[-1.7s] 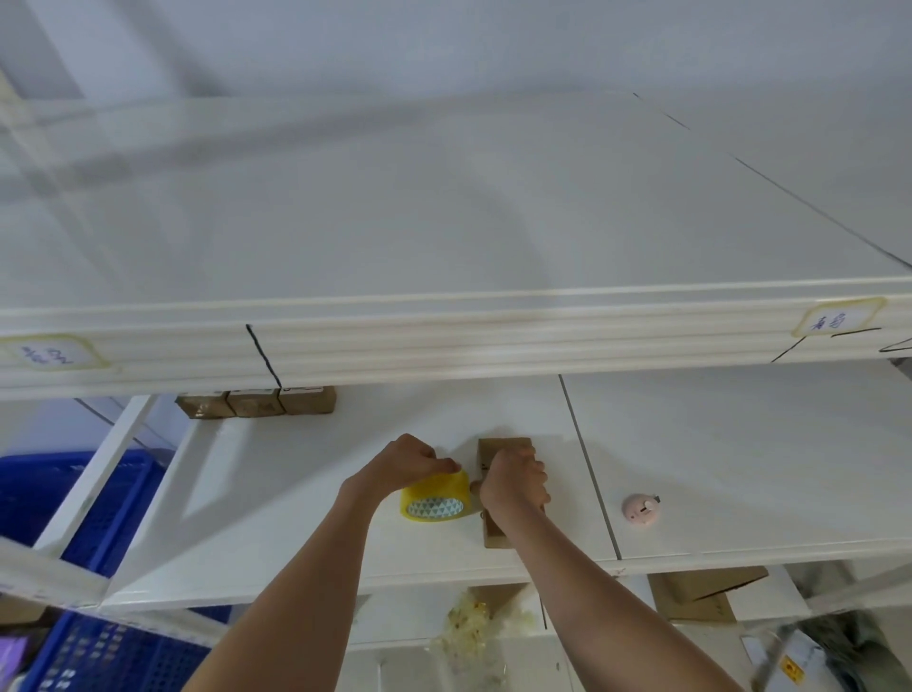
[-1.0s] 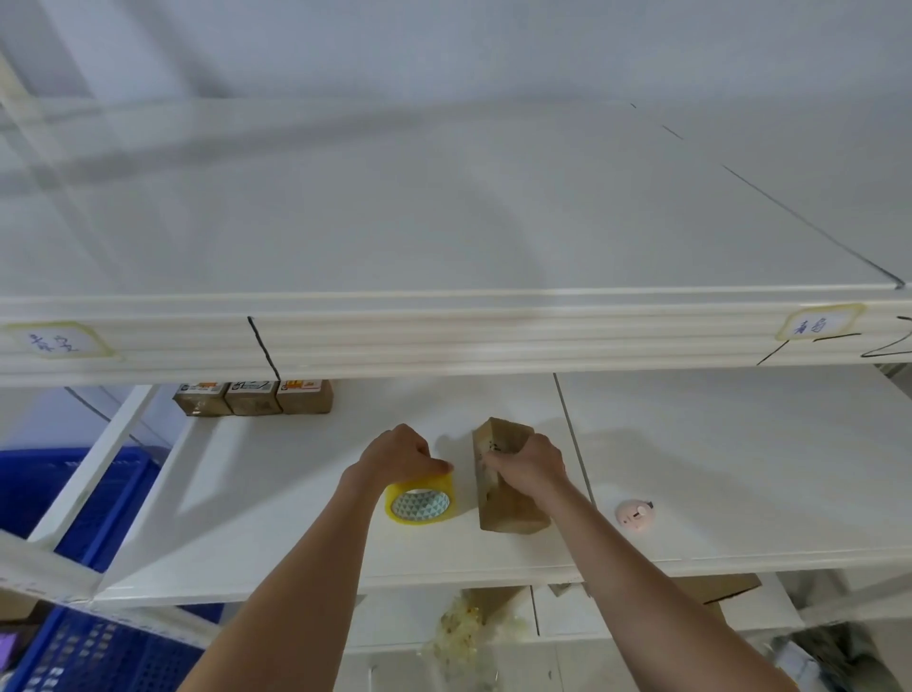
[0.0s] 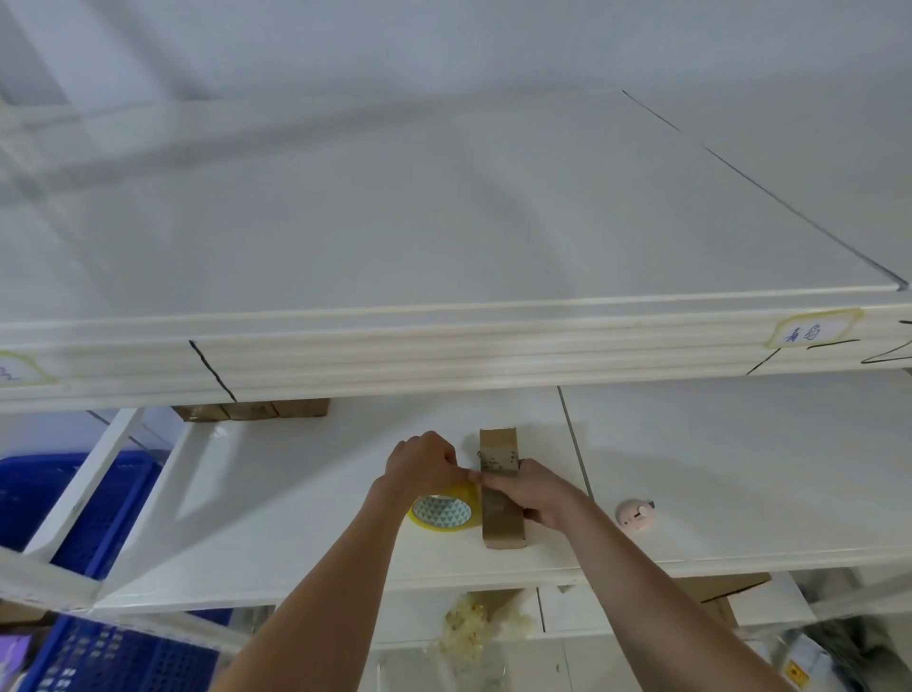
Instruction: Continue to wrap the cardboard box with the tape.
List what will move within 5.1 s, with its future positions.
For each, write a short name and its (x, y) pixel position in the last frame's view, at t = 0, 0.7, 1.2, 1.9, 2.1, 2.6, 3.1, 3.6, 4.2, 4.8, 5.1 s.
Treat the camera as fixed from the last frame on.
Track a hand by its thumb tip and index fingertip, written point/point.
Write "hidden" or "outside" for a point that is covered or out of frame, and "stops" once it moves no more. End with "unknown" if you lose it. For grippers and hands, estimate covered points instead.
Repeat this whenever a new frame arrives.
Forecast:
yellowish packing tape roll: (445, 507) (449, 487) (425, 478) (427, 486) (433, 484) (403, 481) (397, 495) (422, 494) (424, 491) (440, 487) (424, 486)
small brown cardboard box with label: (502, 488) (507, 482) (501, 466) (492, 466) (500, 462) (504, 463) (506, 458) (498, 456) (492, 461) (513, 462) (507, 459)
left hand: (471, 470)/(450, 474) (457, 459)/(445, 468) (464, 456)/(429, 463) (471, 463)/(432, 471) (450, 466)/(427, 476) (441, 466)/(402, 472) (440, 461)/(406, 475) (460, 456)/(425, 475) (469, 456)/(435, 469) (453, 457)/(421, 471) (454, 460)/(416, 468)
right hand: (462, 475)/(478, 477) (486, 477)/(493, 474) (498, 462)/(490, 458) (480, 470)/(481, 455) (490, 462)/(499, 443) (498, 467)/(502, 444) (501, 463)/(506, 434) (502, 453)/(491, 439) (477, 440)/(481, 461) (497, 461)/(507, 456) (498, 458)/(502, 445)

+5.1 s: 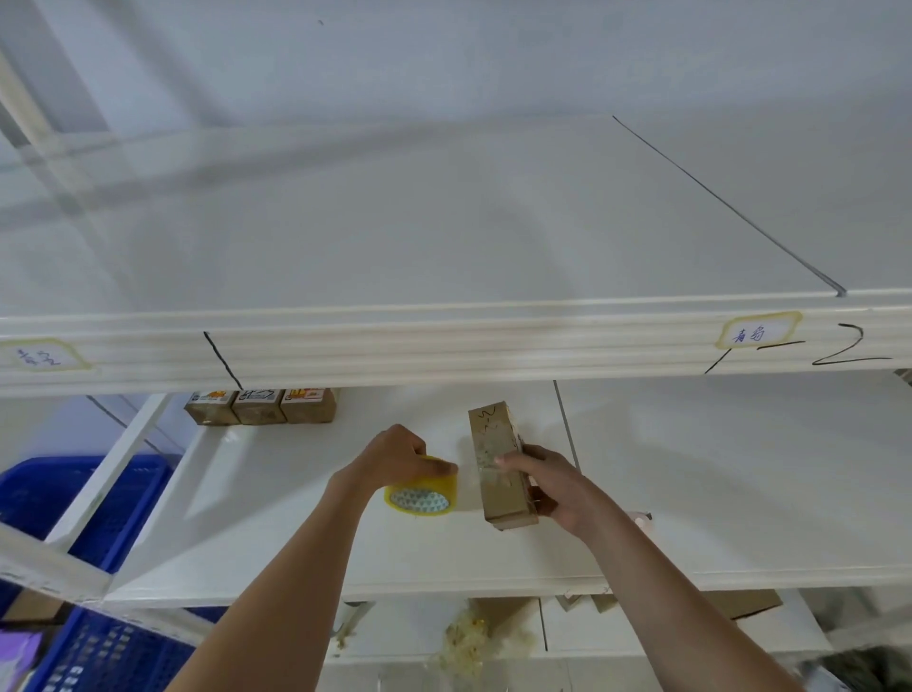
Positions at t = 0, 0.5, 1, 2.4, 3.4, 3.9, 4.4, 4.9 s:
yellowish packing tape roll: (422, 489) (417, 473) (415, 478) (430, 484) (411, 476) (442, 479) (436, 492) (429, 492)
left hand: (451, 465)/(414, 472) (450, 445)/(414, 458) (447, 451)/(414, 465) (467, 451)/(432, 464) (451, 457)/(415, 464) (471, 454)/(441, 466) (474, 463)/(443, 475) (458, 475)/(437, 479)
right hand: (493, 464)/(499, 452) (498, 469)/(523, 442) (498, 462)/(525, 443) (496, 439)/(480, 449) (497, 447)/(497, 440) (512, 441)/(498, 441) (503, 436)/(499, 456) (450, 479)/(506, 454)

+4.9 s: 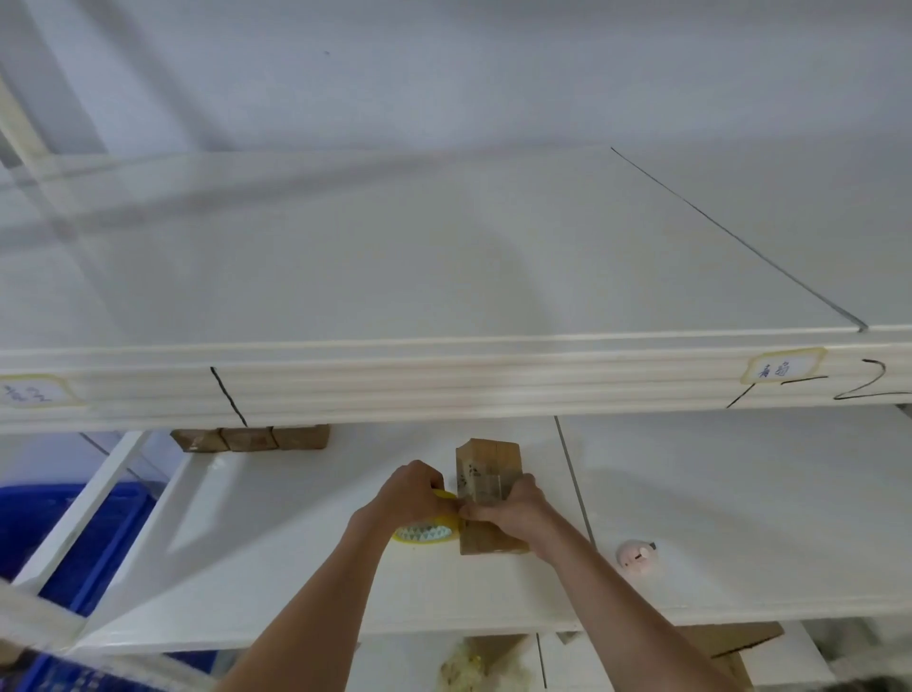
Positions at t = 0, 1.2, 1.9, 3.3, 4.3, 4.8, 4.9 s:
yellowish packing tape roll: (428, 522) (429, 518) (442, 518) (421, 514) (435, 510) (449, 499) (439, 499)
small brown cardboard box with label: (492, 495) (529, 497) (504, 489) (508, 476) (500, 475) (512, 472) (512, 473)
left hand: (458, 504)/(435, 509) (446, 492)/(420, 505) (463, 487)/(445, 497) (453, 485)/(419, 493) (479, 476)/(448, 481) (468, 472)/(448, 485) (465, 479)/(442, 487)
right hand: (451, 510)/(506, 481) (519, 504)/(531, 482) (513, 492)/(496, 487) (501, 484)/(507, 471) (480, 469)/(503, 479) (499, 479)/(509, 479) (497, 479)/(509, 480)

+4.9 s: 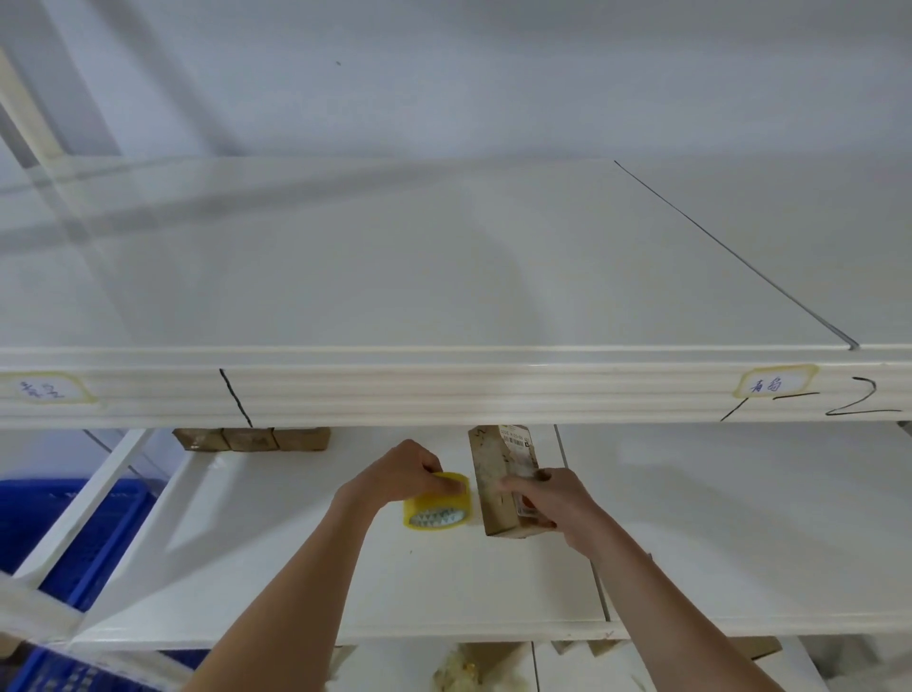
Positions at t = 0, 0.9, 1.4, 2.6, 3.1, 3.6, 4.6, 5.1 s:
yellowish packing tape roll: (437, 504) (444, 503) (441, 503) (439, 520) (425, 528) stops
small brown cardboard box with label: (510, 479) (503, 481) (498, 482) (518, 489) (513, 498) (507, 510) (515, 523) (514, 520)
left hand: (464, 484)/(440, 492) (477, 480)/(441, 489) (472, 483)/(448, 486) (459, 489)/(425, 502) (468, 503)/(427, 507) (476, 512)/(444, 510) (456, 502)/(428, 507) (463, 507)/(441, 513)
right hand: (496, 486)/(508, 487) (514, 473)/(493, 473) (469, 480)/(492, 477) (519, 488)/(521, 484) (520, 494)/(512, 498) (515, 497)/(504, 501) (513, 518)/(532, 507) (576, 506)/(589, 522)

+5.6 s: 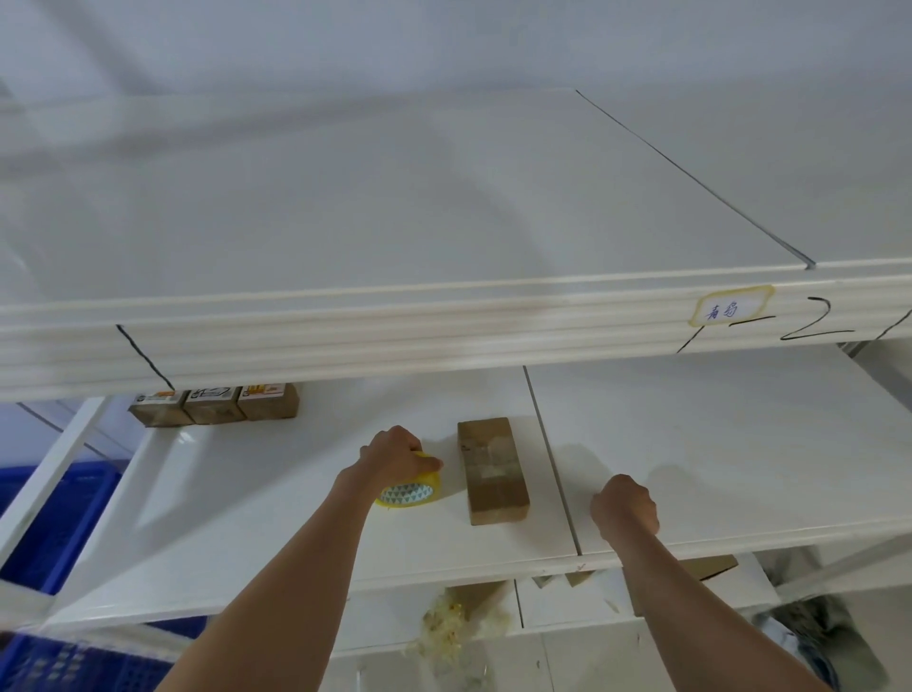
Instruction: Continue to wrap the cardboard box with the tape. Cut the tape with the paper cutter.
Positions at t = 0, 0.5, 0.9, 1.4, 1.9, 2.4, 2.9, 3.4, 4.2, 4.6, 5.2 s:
yellowish packing tape roll: (409, 485) (405, 486) (405, 487) (402, 488) (403, 487) (399, 487) (392, 489) (391, 493) (406, 494) (393, 513) (341, 506)
small round pink paper cutter: (558, 463) (511, 431) (467, 448) (458, 456) (457, 461) (458, 466) (467, 450) (554, 449) (555, 478) stops
left hand: (438, 460)/(419, 467) (430, 454)/(409, 470) (432, 449)/(408, 469) (426, 450)/(407, 467) (425, 450)/(408, 468) (421, 450)/(403, 459) (418, 450)/(426, 460) (405, 455)/(415, 461) (408, 446)/(412, 452) (393, 459)/(397, 464) (337, 467)/(352, 462)
right hand: (609, 510)/(602, 511) (520, 426)/(506, 436) (462, 446)/(462, 441) (452, 452)/(445, 446) (450, 455)/(443, 448) (452, 466)/(450, 482) (475, 441)/(458, 440) (557, 450)/(551, 435) (418, 450)/(416, 455) (398, 464)/(398, 468) (347, 460)/(350, 458)

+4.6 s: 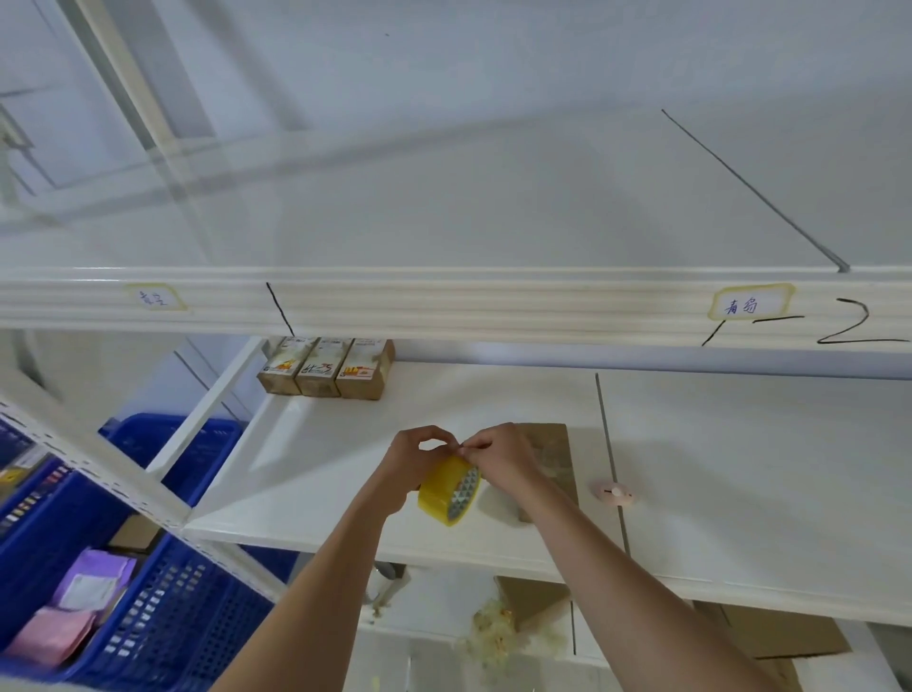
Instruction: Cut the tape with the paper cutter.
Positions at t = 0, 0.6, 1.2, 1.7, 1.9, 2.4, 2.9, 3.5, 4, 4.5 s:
yellowish packing tape roll: (449, 489) (405, 475) (369, 482) (366, 479) (365, 479) (378, 479) (376, 489) (368, 517) (369, 601) (381, 597)
left hand: (454, 442)/(458, 447) (406, 440)/(418, 438) (377, 468)/(384, 441) (377, 460)/(381, 440) (376, 464)/(381, 439) (382, 468)/(385, 444) (383, 476)/(385, 457) (370, 485)/(381, 476) (380, 558)/(375, 553) (385, 561)/(382, 567)
right hand: (458, 447)/(458, 451) (415, 436)/(417, 435) (402, 445)/(393, 455) (390, 446)/(397, 443) (388, 452)/(388, 448) (412, 451)/(405, 463) (418, 464)/(408, 469) (384, 478)/(385, 462) (384, 534)/(384, 528) (389, 539)/(385, 534)

